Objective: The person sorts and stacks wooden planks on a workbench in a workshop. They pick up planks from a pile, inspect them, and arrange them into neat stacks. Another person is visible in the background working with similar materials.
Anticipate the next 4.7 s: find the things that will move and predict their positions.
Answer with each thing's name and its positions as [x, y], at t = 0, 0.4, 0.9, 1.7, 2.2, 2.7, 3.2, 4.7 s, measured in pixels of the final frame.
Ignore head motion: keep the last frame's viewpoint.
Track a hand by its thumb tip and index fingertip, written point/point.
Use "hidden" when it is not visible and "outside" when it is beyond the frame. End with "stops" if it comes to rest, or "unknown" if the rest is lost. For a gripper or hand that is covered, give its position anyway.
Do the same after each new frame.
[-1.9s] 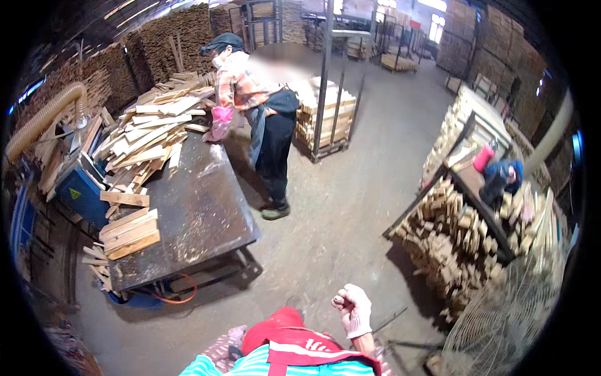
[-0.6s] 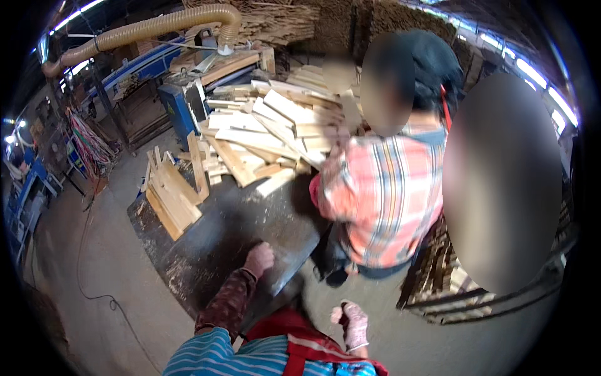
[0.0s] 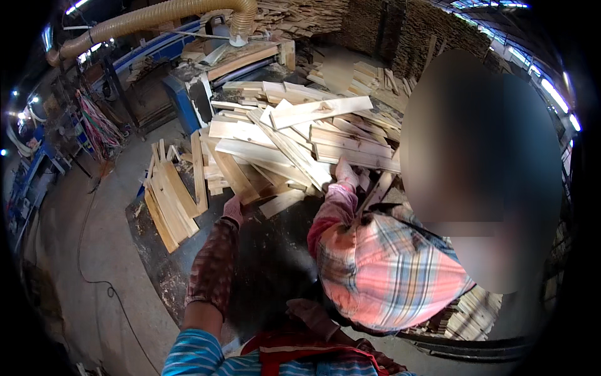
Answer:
short pale wooden plank: [230, 169] [216, 194] [226, 238] [256, 246] [242, 243] [241, 239] [244, 246] [249, 260]
tan wooden plank with dark knot: [199, 171] [199, 171] [199, 171] [199, 171] [199, 171] [183, 174] [183, 193] [202, 232]
left hand: [250, 202]/[248, 192] [222, 231]/[229, 227] [235, 267]/[247, 263] [236, 273]/[233, 269] [218, 211]/[202, 202] [199, 199]/[184, 192] [190, 215]/[198, 212] [243, 287]/[238, 277]
right hand: [293, 307]/[289, 302] [292, 294]/[286, 291] [283, 286]/[278, 287] [293, 279]/[295, 275] [276, 284]/[281, 265] [270, 282]/[277, 263] [273, 279]/[275, 261] [274, 276]/[280, 265]

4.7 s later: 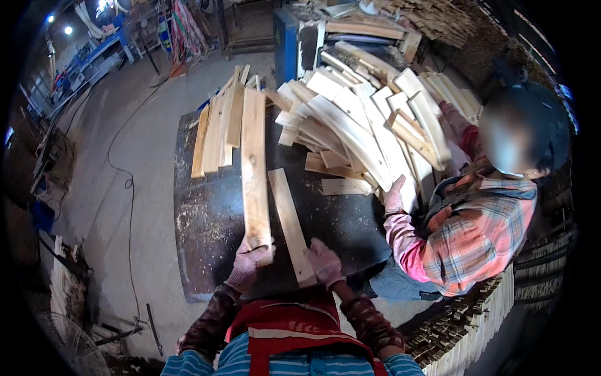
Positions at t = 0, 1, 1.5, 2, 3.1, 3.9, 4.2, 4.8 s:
short pale wooden plank: [290, 226] [284, 223] [286, 225] [295, 225] [291, 246] [277, 221] [274, 220] [277, 229]
tan wooden plank with dark knot: [255, 174] [279, 219] [279, 223] [284, 226] [251, 211] [243, 126] stops
left hand: [268, 249]/[268, 236] [288, 253]/[286, 248] [289, 251]/[286, 244] [300, 249]/[274, 238] [242, 234]/[249, 229] [242, 241]/[242, 243] [239, 229]/[245, 233] [235, 170]/[240, 175]
right hand: [302, 252]/[312, 243] [294, 269]/[294, 262] [290, 266]/[290, 258] [295, 265]/[291, 260] [303, 293]/[306, 287] [290, 256]/[287, 259] [283, 257]/[282, 257] [287, 269]/[286, 266]

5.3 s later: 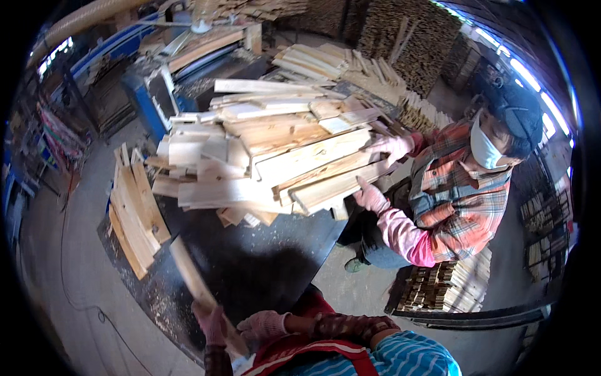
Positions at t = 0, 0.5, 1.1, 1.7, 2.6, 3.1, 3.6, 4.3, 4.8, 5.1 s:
short pale wooden plank: [201, 290] [192, 289] [183, 289] [189, 292] [201, 299] [224, 296] [194, 317] [212, 313] stops
pale wooden plank with oval knot: hidden hidden hidden hidden hidden hidden hidden [315, 188] [296, 200] [260, 236]
left hand: [219, 308]/[202, 298] [214, 250]/[205, 244] [204, 277]/[204, 275] [230, 265]/[231, 264] [240, 260]/[244, 257] [224, 295]/[231, 283] [200, 324]/[203, 325] [226, 275]/[208, 265] [287, 246]/[270, 228] [257, 250]/[243, 239]
right hand: [247, 338]/[241, 330] [440, 162]/[434, 124] [459, 175]/[448, 141] [347, 276]/[329, 270] [322, 276]/[315, 279] [295, 294]/[288, 292] [316, 257]/[315, 243] [309, 206]/[302, 177] [274, 225]/[264, 197] [278, 251]/[267, 217]

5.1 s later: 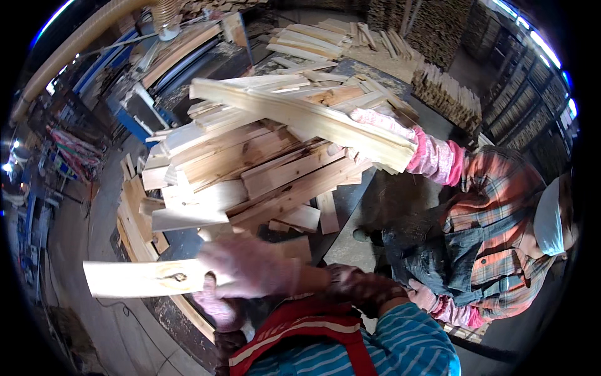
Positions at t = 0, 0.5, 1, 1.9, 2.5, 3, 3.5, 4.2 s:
pale wooden plank with oval knot: [193, 273] [226, 284] [224, 278] [224, 278] [224, 278] [224, 278] [216, 277] [234, 282]
long pale wooden plank: [300, 118] [300, 118] [300, 118] [179, 296] [139, 339] [138, 328] [145, 324] [189, 305]
reddish knotty wooden plank: [300, 193] [270, 214] [258, 216] [236, 220] [227, 281] [230, 275] [217, 273] [226, 283]
left hand: [212, 279]/[204, 265] [218, 282]/[215, 278] [276, 274]/[259, 260] [237, 285]/[242, 280] [217, 319]/[220, 312] [214, 325]/[227, 323] [221, 317]/[229, 322] [264, 317]/[255, 314]
right hand: [220, 286]/[206, 251] [279, 232]/[275, 202] [278, 221]/[264, 225] [266, 216]/[255, 200] [210, 269]/[208, 259] [281, 300]/[281, 276] [276, 299]/[264, 274] [262, 309]/[261, 287]

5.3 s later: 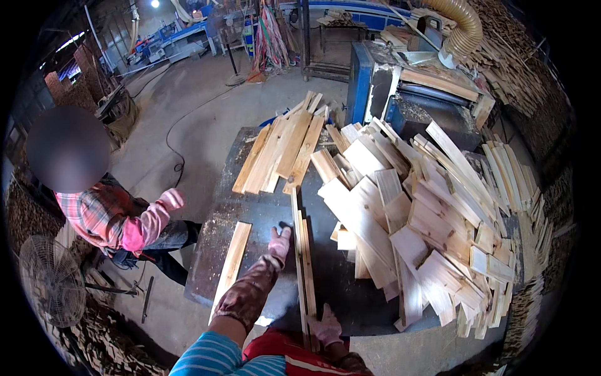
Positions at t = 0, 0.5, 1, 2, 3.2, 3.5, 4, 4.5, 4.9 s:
pale wooden plank with oval knot: [303, 273] [310, 254] [318, 238] [309, 235] [311, 236] [311, 236] [314, 248] [317, 261] [317, 257]
long pale wooden plank: [299, 263] [302, 245] [309, 224] [305, 224] [309, 223] [309, 223] [309, 223] [311, 242] [310, 240]
reddish knotty wooden plank: [310, 273] [317, 262] [327, 248] [314, 238] [330, 273] stops
left hand: [286, 229]/[277, 227] [284, 188]/[285, 192] [281, 193]/[283, 197] [321, 271]/[307, 258] [357, 241]/[337, 229] [371, 206]/[344, 197] [348, 215]/[327, 199] [327, 281]/[306, 263] [333, 279]/[309, 259]
right hand: [305, 317]/[328, 304] [310, 317]/[327, 308] [319, 295]/[336, 289] [306, 299]/[320, 293] [450, 272]/[457, 270] [454, 250]/[461, 250] [461, 252]/[468, 251] [445, 278]/[458, 277] [420, 289]/[445, 269]

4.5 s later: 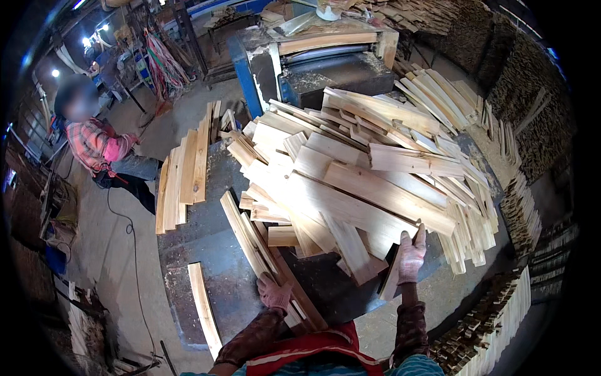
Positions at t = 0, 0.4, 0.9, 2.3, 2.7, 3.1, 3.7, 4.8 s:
pale wooden plank with oval knot: [272, 268] [269, 266] [268, 272] [211, 307] [211, 307] [217, 294] hidden [257, 294]
long pale wooden plank: [255, 256] [251, 256] [253, 265] [166, 311] [166, 311] [181, 296] hidden [245, 292]
reddish knotty wooden plank: [289, 277] [289, 277] [279, 275] [208, 310] [208, 310] [220, 299] hidden [264, 297]
whitish wooden plank: [352, 207] [342, 205] [316, 224] [189, 206] [220, 254] [253, 274] [244, 298] [247, 279]
greyish pale wooden plank: [347, 240] [347, 240] [347, 240] [347, 240] [347, 240] [322, 200] [222, 235] [255, 278]
wide pale wooden plank: hidden hidden hidden [280, 198] [280, 198] [280, 198] [280, 198] [303, 213]
left hand: [291, 283]/[263, 275] [296, 277]/[263, 270] [286, 277]/[258, 263] [194, 225]/[204, 202] [240, 280]/[241, 282] [270, 294]/[275, 291] [251, 262]/[254, 251] [252, 286]/[249, 282]
right hand: [406, 233]/[422, 223] [383, 255]/[401, 225] [341, 302]/[340, 280] outside [289, 297]/[293, 268] [341, 264]/[358, 235] [285, 292]/[286, 269] [344, 273]/[359, 238]

